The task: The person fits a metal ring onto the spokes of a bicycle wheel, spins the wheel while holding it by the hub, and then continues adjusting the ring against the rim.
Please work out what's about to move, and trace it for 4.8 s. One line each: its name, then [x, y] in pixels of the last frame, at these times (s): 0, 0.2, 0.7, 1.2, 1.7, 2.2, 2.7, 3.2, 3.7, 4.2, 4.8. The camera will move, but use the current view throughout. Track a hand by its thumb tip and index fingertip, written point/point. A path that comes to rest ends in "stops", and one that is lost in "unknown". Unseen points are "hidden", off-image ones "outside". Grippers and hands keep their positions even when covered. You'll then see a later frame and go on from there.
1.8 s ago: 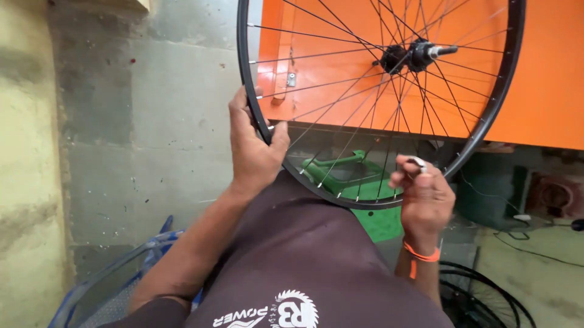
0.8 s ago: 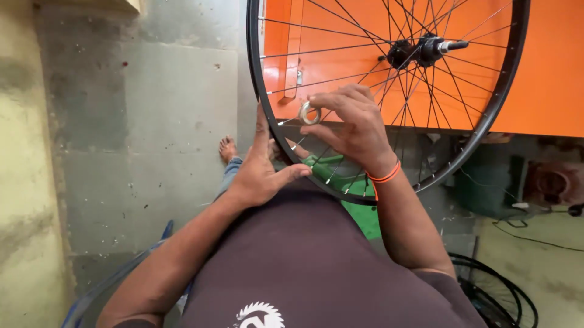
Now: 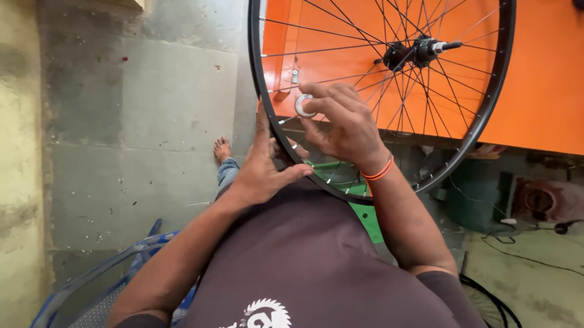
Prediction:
silver metal ring (spoke wrench): [306, 106] [304, 96] [294, 113] [310, 107] [302, 122] [312, 107] [312, 130] [329, 148] [319, 132] [306, 101] [300, 73]
left hand: [307, 169]/[257, 100] [310, 172]/[261, 104] [312, 170]/[255, 98] [309, 166]/[257, 95] [310, 165]/[252, 89] [312, 174]/[258, 97] [307, 163]/[255, 90] [306, 158]/[251, 84] [304, 180]/[256, 108] [300, 182]/[262, 112] [299, 183]/[271, 115]
right hand: [305, 120]/[310, 108] [303, 111]/[306, 98] [295, 129]/[287, 103] [305, 124]/[314, 116] [302, 135]/[298, 112] [305, 127]/[312, 114] [310, 144]/[316, 131] [326, 166]/[332, 152] [312, 145]/[319, 137] [296, 115]/[306, 106] [288, 87]/[302, 77]

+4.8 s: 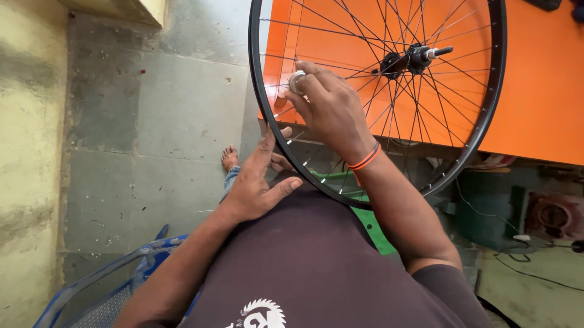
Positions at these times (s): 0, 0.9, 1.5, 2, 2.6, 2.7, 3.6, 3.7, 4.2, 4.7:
black spoked bicycle wheel: [400, 63] [405, 62] [405, 62] [401, 63] [401, 62] [402, 61] [351, 71] [349, 72] [349, 72] [359, 73]
silver metal ring (spoke wrench): [297, 82] [296, 48] [298, 86] [319, 136] [321, 127] [320, 126] [339, 101] [342, 98] [348, 92] [335, 114]
left hand: [298, 185]/[271, 121] [297, 185]/[277, 124] [303, 168]/[262, 98] [305, 167]/[256, 97] [282, 161]/[272, 122] [274, 145]/[266, 122] [295, 128]/[304, 107] [302, 130]/[306, 106] [305, 136]/[303, 92] [285, 95]/[296, 83]
right hand: [286, 95]/[299, 86] [285, 60]/[299, 53] [290, 99]/[304, 91] [312, 154]/[323, 141] [313, 145]/[324, 134] [313, 144]/[323, 133] [332, 118]/[340, 111] [335, 114]/[342, 106] [341, 106]/[349, 97] [333, 126]/[338, 121]

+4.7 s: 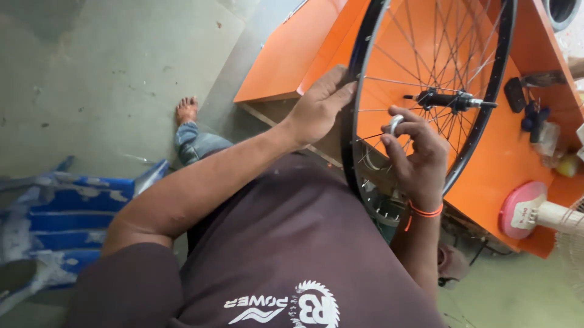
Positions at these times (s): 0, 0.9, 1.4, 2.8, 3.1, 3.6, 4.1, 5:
black spoked bicycle wheel: [440, 99] [444, 106] [457, 106] [448, 104] [447, 105] [436, 106] [441, 114] [451, 118]
silver metal ring (spoke wrench): [395, 125] [383, 171] [392, 180] [378, 122] [363, 118] [362, 121] [365, 127] [355, 127]
left hand: [356, 86]/[369, 80] [325, 51]/[333, 66] [330, 54]/[337, 74] [316, 110]/[323, 119] [316, 111]/[323, 122] [311, 123]/[319, 122] [317, 125]/[326, 121] [331, 128]/[327, 92]
right hand: [387, 134]/[395, 131] [374, 178]/[386, 177] [383, 186]/[395, 185] [364, 132]/[390, 113] [353, 131]/[372, 106] [354, 135]/[358, 115] [365, 135]/[368, 104] [362, 129]/[349, 104]

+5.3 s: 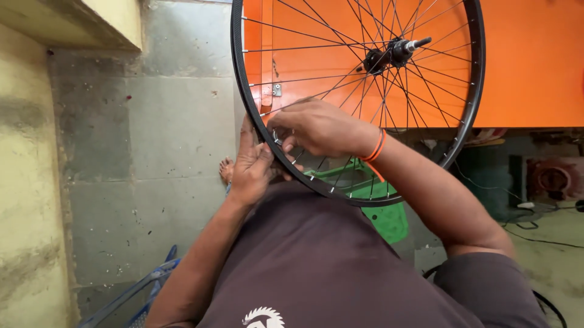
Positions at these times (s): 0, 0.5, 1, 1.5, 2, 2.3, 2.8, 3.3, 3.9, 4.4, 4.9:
silver metal ring (spoke wrench): [277, 138] [287, 137] [288, 134] [280, 124] [276, 134] [276, 134] [276, 136] [283, 136] [287, 141] [300, 137] [283, 125]
left hand: [269, 144]/[248, 112] [262, 135]/[262, 107] [256, 116]/[265, 111] [263, 136]/[267, 127] [266, 139]/[264, 128] [265, 140]/[264, 127] [265, 140]/[265, 128] [270, 144]/[272, 132] [258, 135]/[265, 131] [264, 133]/[266, 129] [266, 137]/[267, 130]
right hand: [284, 143]/[271, 126] [289, 150]/[284, 134] [294, 148]/[297, 136] [282, 141]/[281, 123] [281, 141]/[277, 126] [279, 135]/[285, 126] [283, 143]/[289, 131] [285, 144]/[294, 149] [291, 146]/[290, 138] [305, 145]/[297, 137] [286, 142]/[281, 121]

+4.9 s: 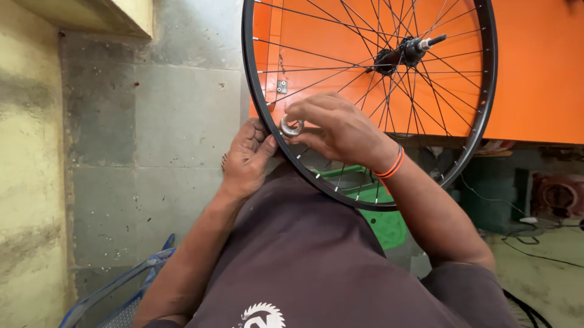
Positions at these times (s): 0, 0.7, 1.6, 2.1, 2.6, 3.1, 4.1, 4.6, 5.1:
silver metal ring (spoke wrench): [292, 126] [294, 140] [292, 123] [293, 127] [292, 123] [293, 126] [291, 114] [295, 124] [287, 115]
left hand: [274, 137]/[275, 129] [265, 121]/[272, 118] [254, 111]/[266, 104] [256, 121]/[266, 116] [260, 123]/[272, 121] [267, 127]/[277, 124] [269, 132]/[273, 124] [262, 123]/[273, 118] [265, 128]/[270, 118]
right hand: [294, 142]/[291, 121] [299, 154]/[284, 131] [293, 139]/[285, 112] [295, 142]/[287, 117] [290, 138]/[283, 116] [292, 138]/[280, 118] [283, 131]/[289, 110] [294, 141]/[293, 121] [278, 130]/[281, 110]

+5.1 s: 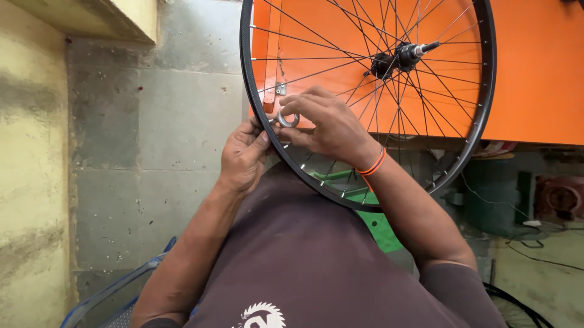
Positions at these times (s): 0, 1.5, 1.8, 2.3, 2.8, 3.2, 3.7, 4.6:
silver metal ring (spoke wrench): [288, 118] [298, 133] [303, 118] [303, 137] [305, 115] [313, 128] [308, 125] [312, 136]
left hand: [267, 131]/[271, 121] [251, 113]/[260, 111] [262, 124]/[272, 121] [251, 117]/[267, 119] [261, 125]/[275, 126] [254, 116]/[267, 116] [269, 133]/[281, 133] [262, 125]/[271, 116]
right hand: [279, 133]/[283, 113] [299, 149]/[294, 130] [294, 136]/[298, 114] [302, 153]/[302, 135] [297, 129]/[302, 110] [312, 142]/[310, 125] [301, 140]/[303, 121] [309, 153]/[311, 134]

